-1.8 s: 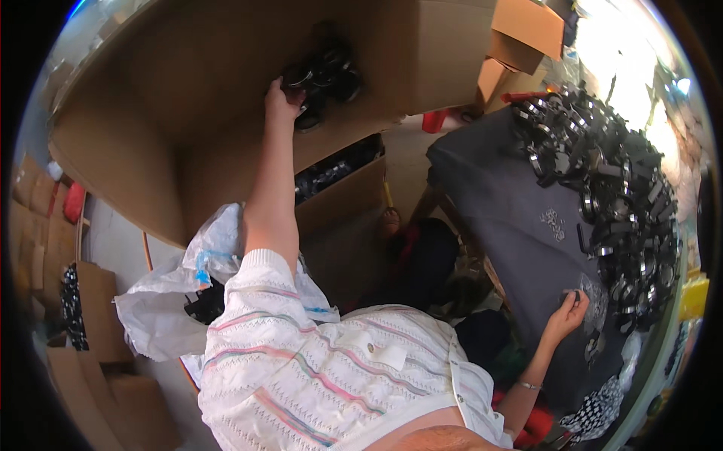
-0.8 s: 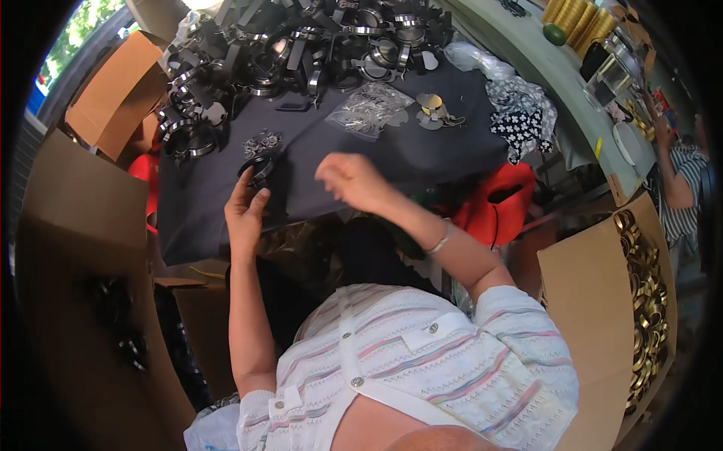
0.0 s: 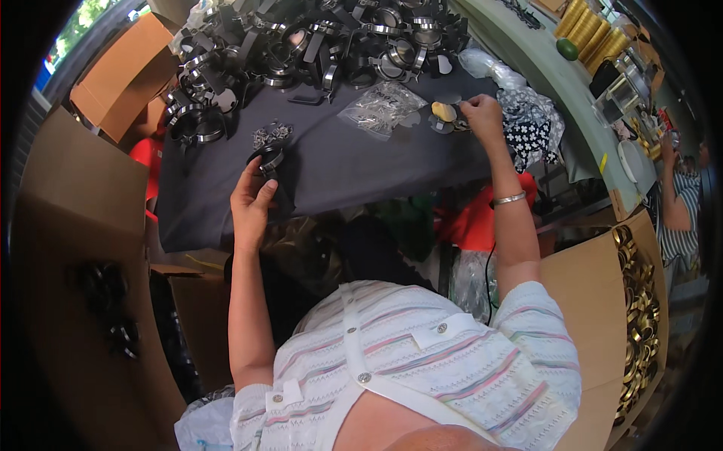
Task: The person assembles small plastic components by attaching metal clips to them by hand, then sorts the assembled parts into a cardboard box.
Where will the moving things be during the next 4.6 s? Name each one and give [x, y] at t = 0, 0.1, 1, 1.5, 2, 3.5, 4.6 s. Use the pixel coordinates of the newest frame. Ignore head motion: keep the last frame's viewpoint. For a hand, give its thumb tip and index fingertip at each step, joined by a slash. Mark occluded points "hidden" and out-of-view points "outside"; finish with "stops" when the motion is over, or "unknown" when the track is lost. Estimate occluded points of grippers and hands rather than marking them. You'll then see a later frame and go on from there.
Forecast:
round metal lid with hinge tab: [448, 108] [463, 101] [428, 110] [315, 124] [256, 166] [257, 163] [263, 157]
right hand: [458, 105]/[465, 107] [452, 102]/[457, 101] [429, 125]/[429, 118] [338, 125]/[336, 122] [283, 164]/[279, 163] [282, 165]/[282, 160] [351, 128]/[350, 125]

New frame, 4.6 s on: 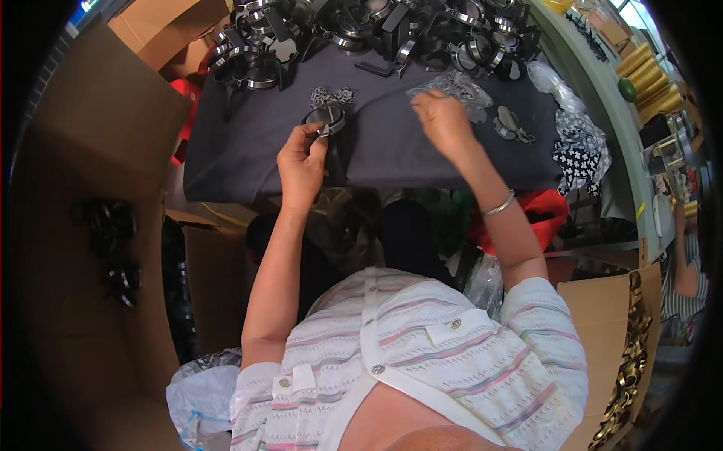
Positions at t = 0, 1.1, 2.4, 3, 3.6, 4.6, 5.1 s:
steel ring with black handle: [325, 122] [326, 121] [344, 115] [325, 115] [310, 107] [320, 107] [329, 126]
small metal hinge pin: [416, 100] [334, 126] hidden hidden hidden hidden hidden
left hand: [323, 137]/[324, 127] [320, 135]/[320, 126] [338, 130]/[336, 120] [326, 125]/[322, 114] [312, 119]/[308, 112] [313, 123]/[314, 123] [312, 132]/[309, 137]
right hand: [418, 108]/[416, 105] [339, 123]/[339, 121] [359, 116]/[358, 114] [338, 125]/[338, 114] [328, 114]/[330, 106] [332, 112]/[341, 100] [358, 123]/[346, 111]

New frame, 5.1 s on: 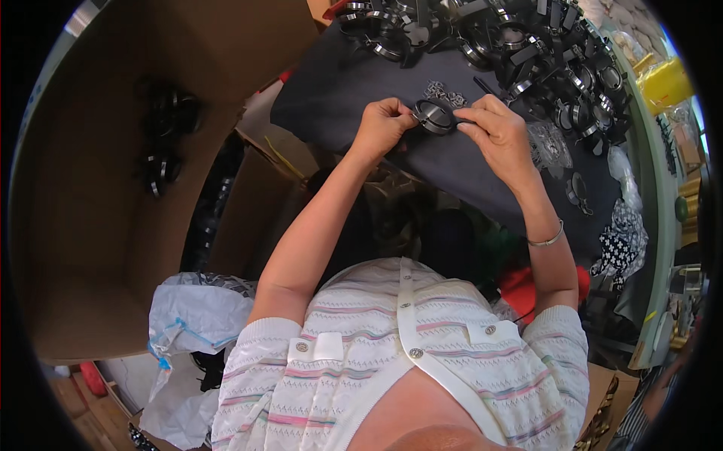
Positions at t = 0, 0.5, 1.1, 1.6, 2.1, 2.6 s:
steel ring with black handle: [436, 118] [427, 119] [417, 119] [409, 121] [536, 84] [558, 50]
round metal lid with hinge tab: [436, 114] [427, 114] hidden hidden [539, 80] hidden
small black plastic sleeve: [464, 120] [438, 118] [427, 123] [423, 119] [496, 154] [500, 164]
left hand: [415, 117]/[411, 120] [414, 121]/[410, 124] [413, 139]/[404, 127] [406, 128]/[398, 121] [520, 75]/[512, 74] [573, 74]/[568, 71]
right hand: [464, 128]/[459, 113] [430, 125]/[428, 113] [423, 129]/[422, 118] [415, 125]/[419, 114] [485, 151]/[495, 151] [490, 154]/[498, 152]

